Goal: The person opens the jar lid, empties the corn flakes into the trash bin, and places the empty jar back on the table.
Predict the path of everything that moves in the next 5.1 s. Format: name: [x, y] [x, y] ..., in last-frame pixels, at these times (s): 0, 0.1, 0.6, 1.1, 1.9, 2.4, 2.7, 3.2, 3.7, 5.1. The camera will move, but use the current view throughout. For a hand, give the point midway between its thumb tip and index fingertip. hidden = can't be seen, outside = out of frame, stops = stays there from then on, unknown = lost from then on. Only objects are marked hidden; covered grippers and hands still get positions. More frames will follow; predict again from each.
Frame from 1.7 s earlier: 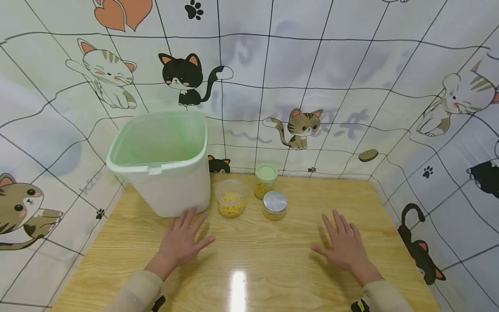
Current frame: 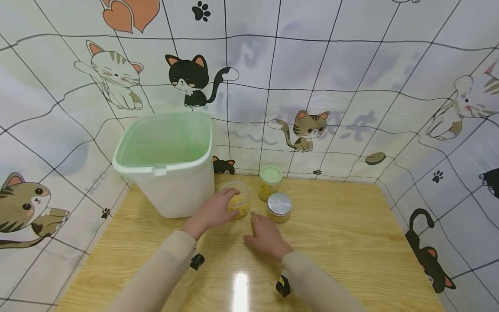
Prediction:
clear plastic jar: [238, 205] [238, 205] [240, 207] [241, 207] [243, 223] stops
clear plastic jar lid: [236, 193] [236, 193] [239, 194] [239, 194] [242, 209] stops
yellow corn flakes: [240, 207] [240, 207] [240, 211] [240, 214] [244, 227] stops
left hand: [244, 202] [245, 199] [246, 190] [246, 193] [247, 208] [247, 210] [249, 210] [251, 212] [251, 210] [249, 208]
right hand: [251, 225] [250, 222] [249, 214] [249, 215] [245, 220] stops

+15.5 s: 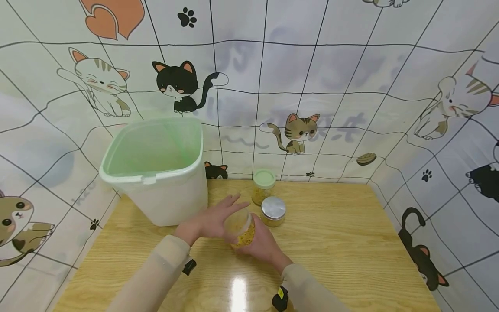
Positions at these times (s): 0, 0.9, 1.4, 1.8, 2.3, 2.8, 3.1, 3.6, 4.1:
clear plastic jar: [242, 233] [242, 231] [247, 229] [258, 230] [266, 224] [265, 220] stops
clear plastic jar lid: [238, 221] [234, 212] [226, 205] [222, 215] [222, 223] [230, 222] stops
yellow corn flakes: [244, 238] [243, 236] [247, 234] [259, 234] [266, 229] [265, 225] stops
left hand: [248, 221] [246, 209] [239, 203] [229, 214] [230, 223] [236, 220] [232, 221] [230, 225] [223, 224]
right hand: [244, 231] [243, 231] [251, 232] [264, 232] [269, 228] [268, 224] stops

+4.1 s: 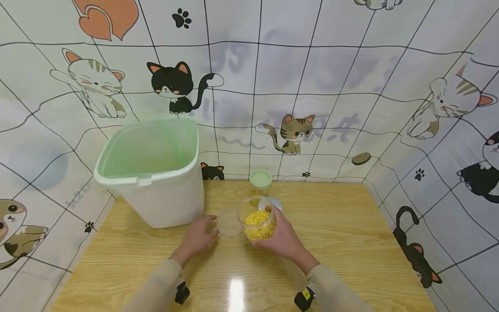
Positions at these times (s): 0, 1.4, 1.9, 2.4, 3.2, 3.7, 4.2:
clear plastic jar: [257, 220] [238, 190] [231, 174] [224, 165] [216, 146] [209, 138] [212, 132]
white trash bin with green rim: [154, 176] [154, 176] [154, 176] [153, 176] [154, 176] [163, 176] [166, 176]
yellow corn flakes: [259, 225] [243, 196] [237, 181] [231, 170] [224, 151] [217, 145] [217, 140]
left hand: [219, 225] [102, 179] [109, 176] [101, 170] [101, 164] [111, 161] [116, 162]
right hand: [262, 224] [246, 192] [240, 177] [235, 166] [229, 147] [223, 140] [226, 131]

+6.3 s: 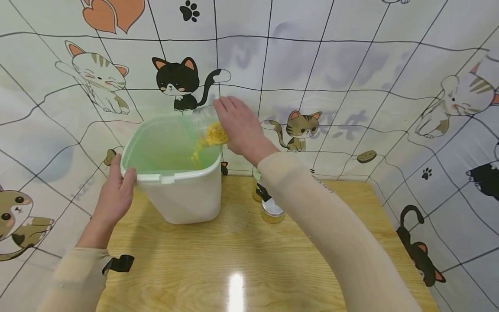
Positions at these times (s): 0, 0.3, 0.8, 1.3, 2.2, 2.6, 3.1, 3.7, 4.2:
right hand: [226, 119] [227, 118] [225, 117] [224, 116] [222, 116] [222, 116] [222, 115] [215, 112] [216, 115]

